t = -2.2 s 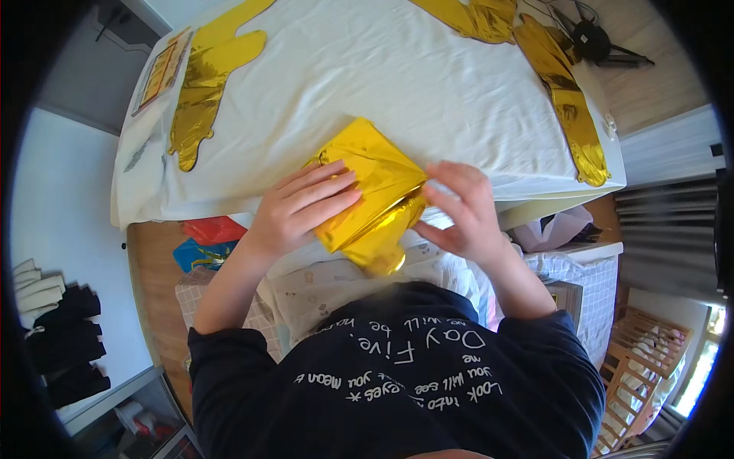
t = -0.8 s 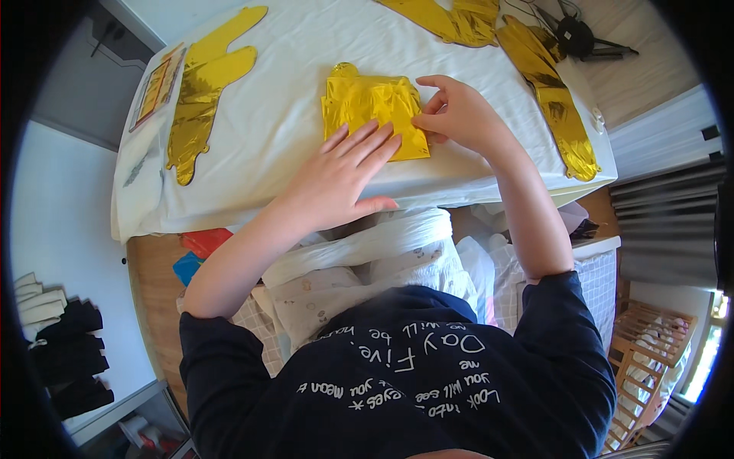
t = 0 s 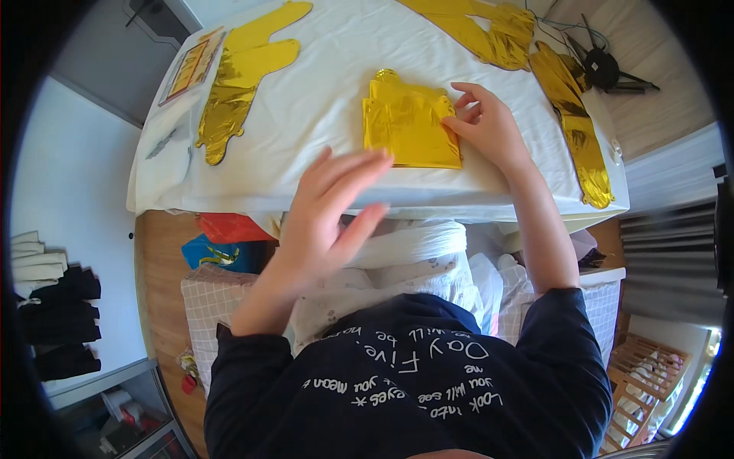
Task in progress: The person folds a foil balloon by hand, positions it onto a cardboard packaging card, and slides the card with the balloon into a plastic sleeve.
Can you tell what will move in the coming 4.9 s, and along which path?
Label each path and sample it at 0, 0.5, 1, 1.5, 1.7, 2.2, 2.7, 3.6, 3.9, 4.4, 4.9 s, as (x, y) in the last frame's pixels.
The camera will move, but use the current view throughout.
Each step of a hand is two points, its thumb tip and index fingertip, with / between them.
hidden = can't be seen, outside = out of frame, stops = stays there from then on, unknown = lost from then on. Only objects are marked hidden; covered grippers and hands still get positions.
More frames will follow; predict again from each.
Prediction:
left hand: (387, 217)/(382, 161) outside (290, 277)/(272, 257) (260, 332)/(234, 336) (264, 329)/(239, 332) (293, 311)/(272, 299) (354, 276)/(335, 237) (349, 265)/(341, 259) (330, 264)/(327, 257) (332, 282)/(329, 259) (439, 193)/(442, 146)
right hand: (448, 121)/(453, 88) (453, 110)/(453, 89) (467, 109)/(463, 87) (479, 84)/(480, 66) (488, 81)/(491, 65) (398, 267)/(376, 251) (420, 262)/(409, 221) (439, 276)/(440, 267) (384, 350)/(354, 323) outside (417, 78)/(419, 64)

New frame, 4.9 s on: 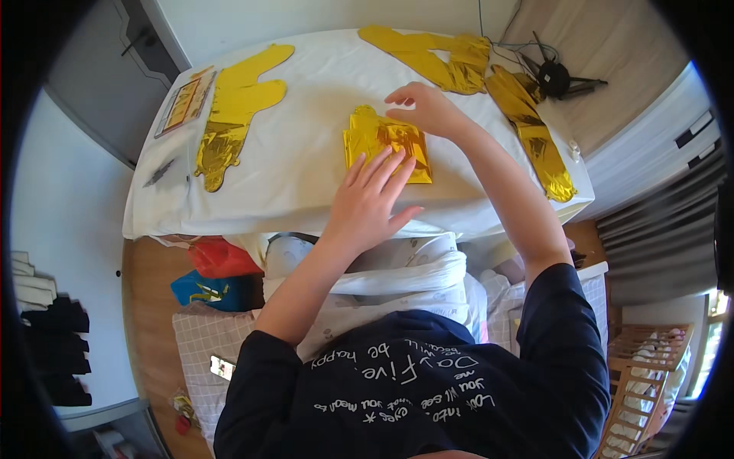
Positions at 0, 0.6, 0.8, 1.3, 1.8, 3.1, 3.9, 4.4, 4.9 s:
left hand: (414, 207)/(412, 165) (416, 211)/(406, 165) (415, 209)/(406, 164) (415, 210)/(405, 165) (415, 210)/(405, 164) (417, 204)/(401, 167) (377, 192)/(370, 183) (368, 168)/(369, 137) (366, 170)/(367, 140)
right hand: (388, 110)/(389, 99) (373, 140)/(382, 120) (375, 136)/(381, 118) (376, 134)/(372, 112) (367, 130)/(357, 106) (374, 145)/(367, 135) (383, 179)/(372, 158) (380, 179)/(371, 161) (423, 153)/(409, 141)

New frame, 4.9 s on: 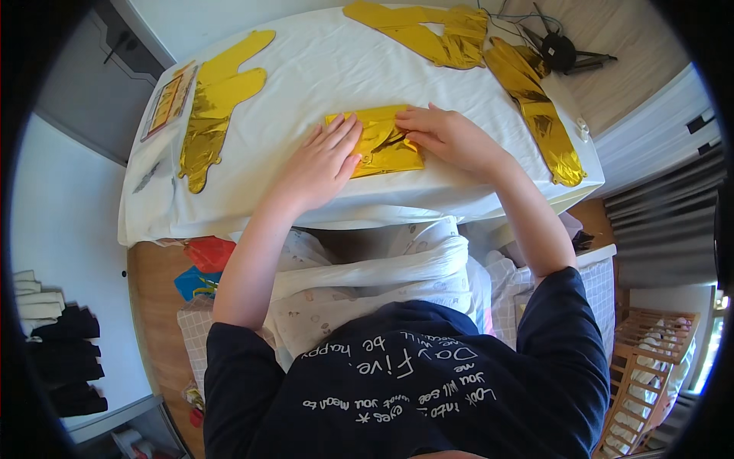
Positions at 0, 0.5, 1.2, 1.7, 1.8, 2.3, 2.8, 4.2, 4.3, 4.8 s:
left hand: (354, 156)/(355, 123) (378, 140)/(377, 106) (386, 164)/(384, 126) (365, 155)/(386, 141) (366, 156)/(385, 139) (372, 162)/(381, 146) (370, 160)/(377, 147) (352, 190)/(348, 175) (354, 191)/(348, 175) (360, 201)/(353, 166)
right hand: (415, 135)/(400, 122) (418, 141)/(400, 126) (399, 109)/(391, 97) (417, 153)/(420, 137) (416, 155)/(419, 138) (424, 165)/(405, 153) (411, 161)/(394, 153) (371, 140)/(367, 142) stops

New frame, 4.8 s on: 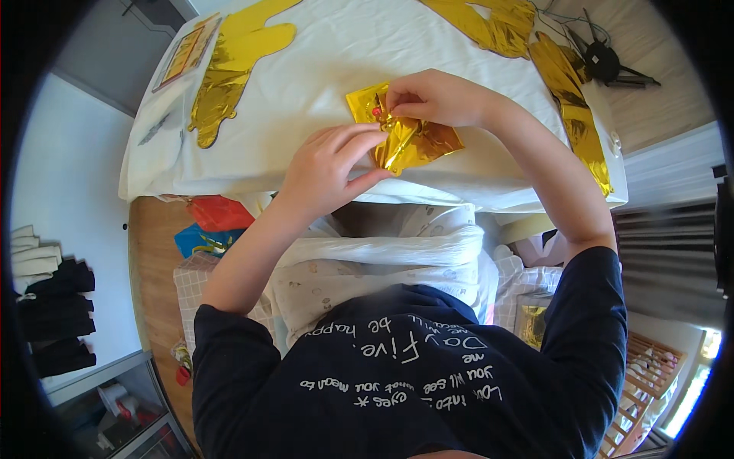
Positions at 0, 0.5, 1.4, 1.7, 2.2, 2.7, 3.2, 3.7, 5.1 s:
left hand: (384, 175)/(383, 137) (389, 179)/(408, 141) (397, 178)/(408, 127) (413, 133)/(426, 92) (417, 148)/(414, 98) (406, 142)/(417, 94) (395, 122)/(414, 87) (393, 116)/(408, 72) (407, 133)/(419, 86)
right hand: (398, 113)/(397, 112) (397, 114)/(396, 110) (439, 144)/(425, 128) (439, 139)/(425, 125) (423, 134)/(423, 125) (422, 171)/(425, 151) (415, 148)/(414, 136) (412, 124)/(412, 112) (420, 135)/(410, 131)

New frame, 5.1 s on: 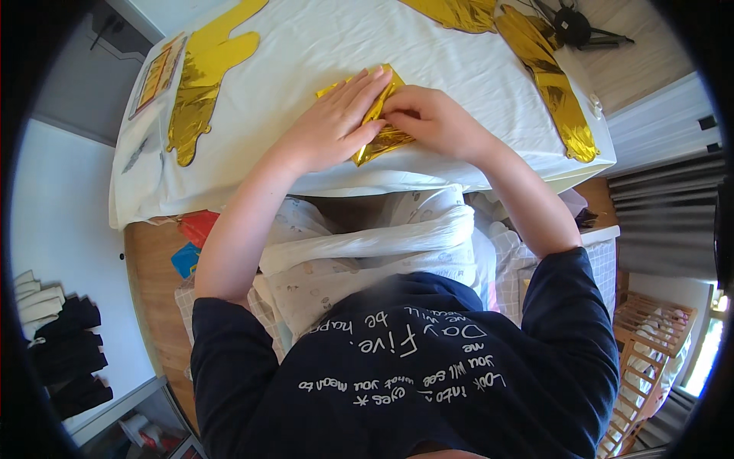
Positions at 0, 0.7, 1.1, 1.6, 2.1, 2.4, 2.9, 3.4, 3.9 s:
left hand: (379, 122)/(385, 73) (384, 135)/(390, 89) (382, 131)/(394, 90) (385, 134)/(389, 85) (373, 120)/(386, 78) unknown
right hand: (393, 122)/(383, 120) (430, 134)/(422, 122) (442, 152)/(433, 136) (425, 134)/(416, 120) (420, 140)/(411, 125) (417, 136)/(410, 122) (405, 137)/(394, 124) (393, 130)/(383, 120) (380, 137)/(373, 126)

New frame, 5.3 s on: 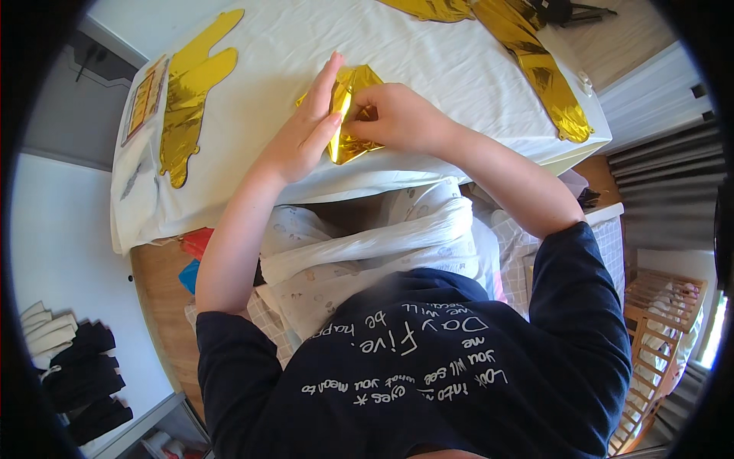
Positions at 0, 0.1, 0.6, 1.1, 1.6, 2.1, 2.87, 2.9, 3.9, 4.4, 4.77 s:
folded gold foil balloon: (351, 112) (352, 112) (350, 113) (356, 116) (355, 116) (354, 117) (355, 117) (354, 118) (368, 146) (367, 104) (357, 93)
left hand: (339, 114)/(334, 58) (338, 113)/(335, 57) (356, 120)/(358, 68) (372, 131)/(369, 84) (371, 131)/(372, 93) (373, 142)/(375, 95) (357, 183)/(377, 95) (354, 183)/(376, 95) (364, 186)/(396, 123) (326, 70)/(356, 75) (332, 74)/(346, 79)
right hand: (351, 133)/(361, 127) (351, 128)/(360, 120) (354, 119)/(354, 101) (396, 104)/(390, 92) (406, 130)/(401, 117) (403, 126)/(401, 120) (413, 158)/(401, 129) (413, 159)/(400, 130) (423, 129)/(420, 93) (375, 52)/(370, 30) (374, 55)/(376, 40)

